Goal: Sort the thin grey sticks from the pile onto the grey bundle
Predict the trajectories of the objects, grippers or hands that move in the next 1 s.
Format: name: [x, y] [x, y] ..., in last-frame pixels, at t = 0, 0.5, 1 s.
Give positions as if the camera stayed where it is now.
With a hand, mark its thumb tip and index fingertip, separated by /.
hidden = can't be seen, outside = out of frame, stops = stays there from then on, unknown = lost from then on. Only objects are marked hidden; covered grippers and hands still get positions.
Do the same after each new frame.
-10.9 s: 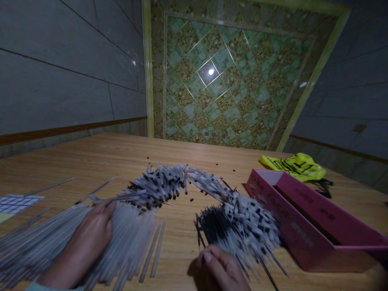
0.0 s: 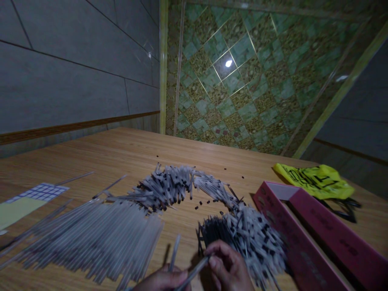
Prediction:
thin grey stick: [194, 272] [180, 259] [195, 231]
thin grey stick: hidden [162, 249] [178, 235]
right hand: [210, 257]/[207, 259] [204, 259]/[200, 272] [202, 260]/[201, 265]

